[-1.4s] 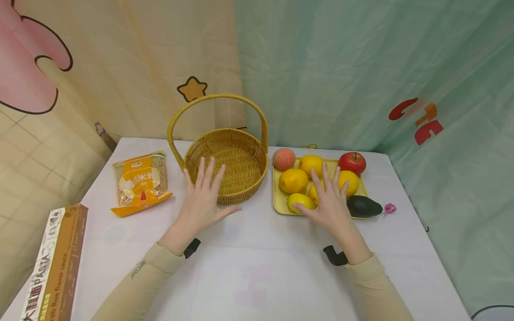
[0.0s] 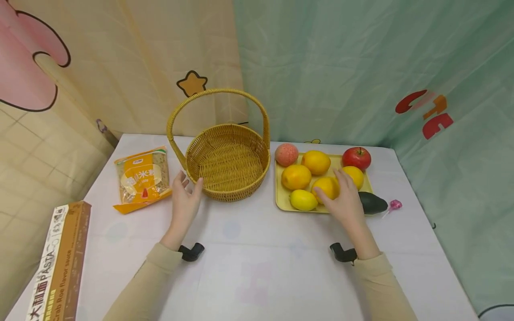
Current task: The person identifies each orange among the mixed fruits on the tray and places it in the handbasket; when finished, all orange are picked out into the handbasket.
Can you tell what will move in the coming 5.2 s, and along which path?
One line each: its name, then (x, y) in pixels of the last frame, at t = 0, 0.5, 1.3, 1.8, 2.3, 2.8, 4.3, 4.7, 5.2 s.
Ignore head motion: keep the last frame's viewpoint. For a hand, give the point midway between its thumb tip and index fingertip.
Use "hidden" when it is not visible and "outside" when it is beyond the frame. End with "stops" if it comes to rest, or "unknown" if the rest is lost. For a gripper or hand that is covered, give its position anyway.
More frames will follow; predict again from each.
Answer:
yellow-orange citrus fruit: (324, 189) (324, 189) (324, 189) (324, 189) (302, 164) (239, 163) (216, 171) stops
left hand: (188, 175) (192, 179) (190, 178) (191, 177) (190, 176) (191, 178) (196, 186) stops
right hand: (325, 179) (327, 182) (326, 187) (327, 186) (304, 162) (236, 160) (221, 165) (256, 159) (321, 159)

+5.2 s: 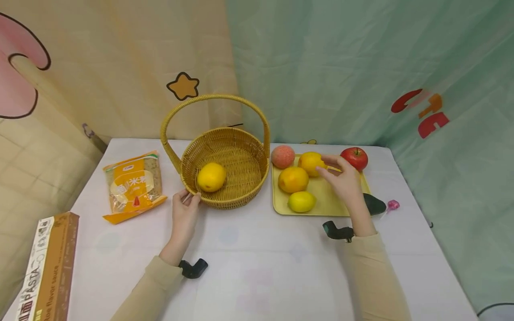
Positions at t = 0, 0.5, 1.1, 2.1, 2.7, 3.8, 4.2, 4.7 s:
yellow-orange citrus fruit: (346, 181) (346, 181) (346, 181) (348, 178) (316, 164) (239, 168) stops
right hand: (319, 161) (356, 164) (351, 170) (351, 173) (319, 159) (236, 166) stops

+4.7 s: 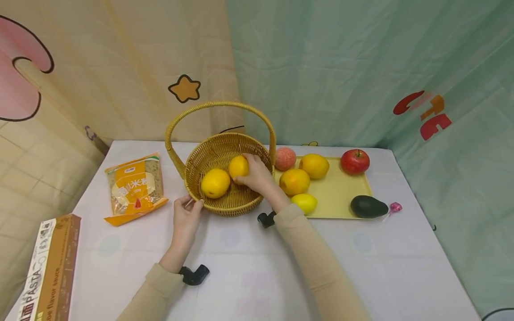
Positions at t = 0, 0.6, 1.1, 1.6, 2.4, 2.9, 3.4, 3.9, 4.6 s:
yellow-orange citrus fruit: (314, 166) (314, 166) (314, 166) (314, 166) (314, 166) (314, 167) (318, 166) (314, 163) (251, 182)
right hand: (236, 165) (248, 161) (294, 156) (325, 157) (319, 161) (316, 163) (320, 162) (316, 160) (249, 181)

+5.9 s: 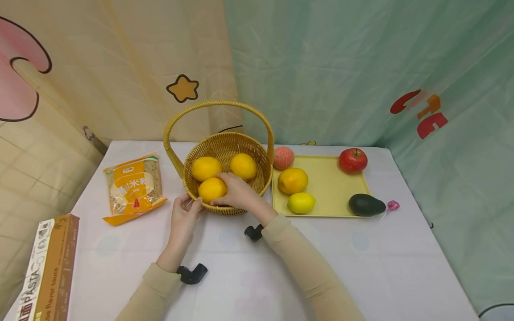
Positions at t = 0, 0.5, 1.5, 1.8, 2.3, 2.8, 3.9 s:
yellow-orange citrus fruit: (292, 181) (292, 181) (292, 181) (292, 181) (292, 182) (292, 181) (286, 171)
right hand: (210, 189) (216, 180) (299, 169) (299, 171) (293, 177) (288, 178) (283, 168)

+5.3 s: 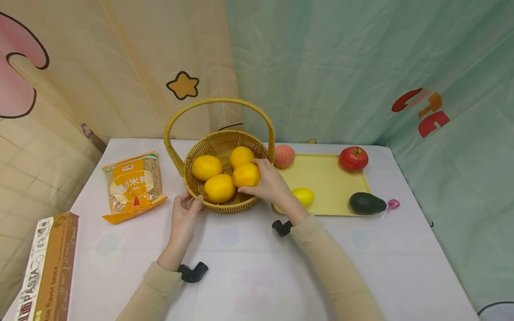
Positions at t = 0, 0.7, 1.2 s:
right hand: (243, 175) (245, 174) (255, 172)

